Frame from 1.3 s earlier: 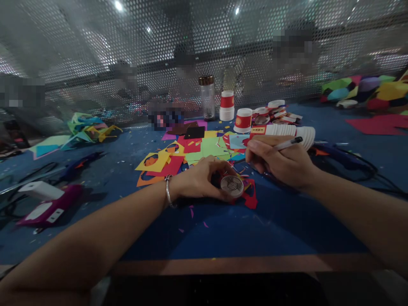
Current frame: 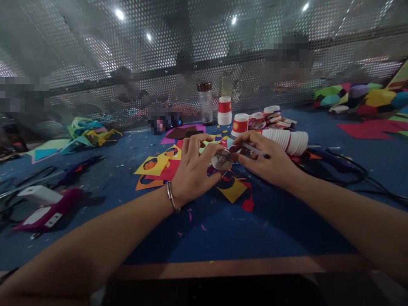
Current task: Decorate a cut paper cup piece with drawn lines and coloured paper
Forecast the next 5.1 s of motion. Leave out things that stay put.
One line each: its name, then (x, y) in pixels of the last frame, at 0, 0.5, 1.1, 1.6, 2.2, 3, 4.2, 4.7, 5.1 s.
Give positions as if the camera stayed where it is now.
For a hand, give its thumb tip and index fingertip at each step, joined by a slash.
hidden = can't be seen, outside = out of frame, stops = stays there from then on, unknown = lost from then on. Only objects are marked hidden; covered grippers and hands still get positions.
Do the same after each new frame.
round paper cup base with drawn lines: (222, 160) (222, 159) (223, 160) (218, 163) (222, 168) (231, 146) hidden hidden hidden
pen with black tip: (253, 150) (256, 150) (251, 153) (242, 165) (241, 167) (251, 156) (250, 117) (234, 143) (259, 148)
red and white paper cup: (240, 125) (240, 125) (240, 125) (240, 125) (240, 125) (240, 125) (240, 125) (216, 141) (209, 144)
left hand: (220, 167)/(223, 150) (223, 166)/(223, 149) (222, 169)/(225, 151) (221, 169)/(221, 156) (214, 166)/(209, 171) (207, 160)/(211, 158) (213, 161)/(217, 159) (217, 157)/(207, 138) (213, 151)/(202, 137)
right hand: (231, 156)/(235, 148) (229, 154)/(236, 147) (234, 157)/(235, 150) (231, 167)/(226, 167) (231, 169)/(228, 169) (240, 154)/(238, 156) (243, 120)/(243, 117) (231, 141)/(226, 143) (248, 148)/(238, 149)

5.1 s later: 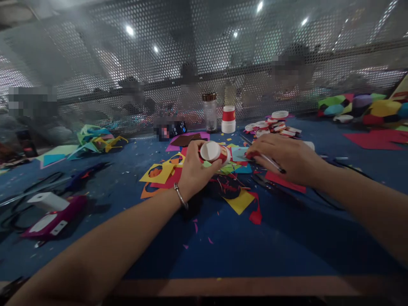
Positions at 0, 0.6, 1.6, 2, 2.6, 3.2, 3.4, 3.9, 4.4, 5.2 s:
red and white paper cup: (215, 153) (211, 147) (226, 149) (228, 149) (230, 148) (228, 147) (228, 147) (226, 148) (232, 153) (237, 152)
scissors with dark red handles: (263, 182) (265, 177) (263, 170) (259, 171) (250, 172) (250, 173) (251, 173) (247, 174) (247, 177) (251, 180)
left hand: (219, 160)/(208, 146) (213, 157)/(200, 143) (226, 158)/(216, 141) (228, 159)/(219, 142) (231, 163)/(219, 144) (231, 163)/(214, 147) (231, 163)/(214, 147) (231, 165)/(213, 154) (236, 171)/(218, 158) (245, 173)/(222, 159)
right hand: (254, 158)/(244, 159) (261, 178)/(269, 182) (255, 156)/(261, 164) (249, 158)/(253, 164) (241, 162)/(244, 169) (240, 162)/(246, 174) (240, 162)/(246, 175) (237, 166)/(245, 178) (235, 167)/(243, 179) (241, 163)/(242, 178)

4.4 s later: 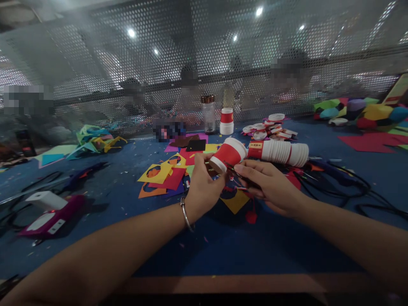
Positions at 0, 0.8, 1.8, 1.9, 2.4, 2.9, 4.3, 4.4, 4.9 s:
red and white paper cup: (228, 155) (232, 153) (234, 152) stops
left hand: (232, 172)/(214, 160) (240, 174)/(219, 160) (238, 171)/(222, 161) (237, 171)/(222, 160) (237, 169)/(221, 156) (233, 164)/(232, 152) (235, 168)/(227, 145) stops

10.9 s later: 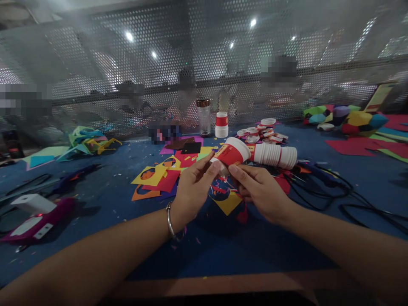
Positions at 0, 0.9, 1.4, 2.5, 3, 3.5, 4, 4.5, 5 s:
left hand: (223, 163)/(223, 157) (228, 169)/(221, 150) (227, 171)/(220, 149) (225, 165)/(218, 149) (225, 166)/(217, 147) (228, 169)/(220, 151) (226, 166)/(218, 150) (226, 166)/(218, 152) (224, 166)/(214, 152)

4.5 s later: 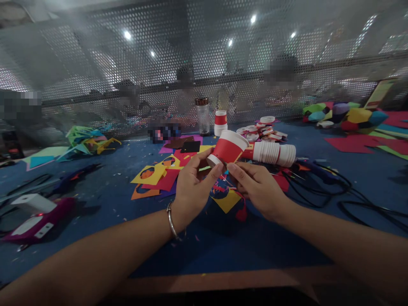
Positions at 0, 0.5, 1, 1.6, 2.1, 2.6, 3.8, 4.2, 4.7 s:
red and white paper cup: (228, 149) (225, 149) (225, 151) (228, 152) (227, 152) (219, 182) stops
scissors with dark red handles: (230, 174) (230, 170) (227, 171) (228, 174) (229, 174) (228, 169) stops
left hand: (224, 164)/(216, 150) (222, 164)/(213, 150) (219, 164)/(208, 149) (229, 172)/(217, 157) (226, 168)/(213, 157) (225, 169)/(205, 156) (225, 169)/(213, 157) stops
right hand: (226, 164)/(234, 183) (228, 162)/(237, 181) (224, 165)/(232, 182) (224, 165)/(235, 183) (227, 166)/(237, 184) (227, 166)/(242, 184) stops

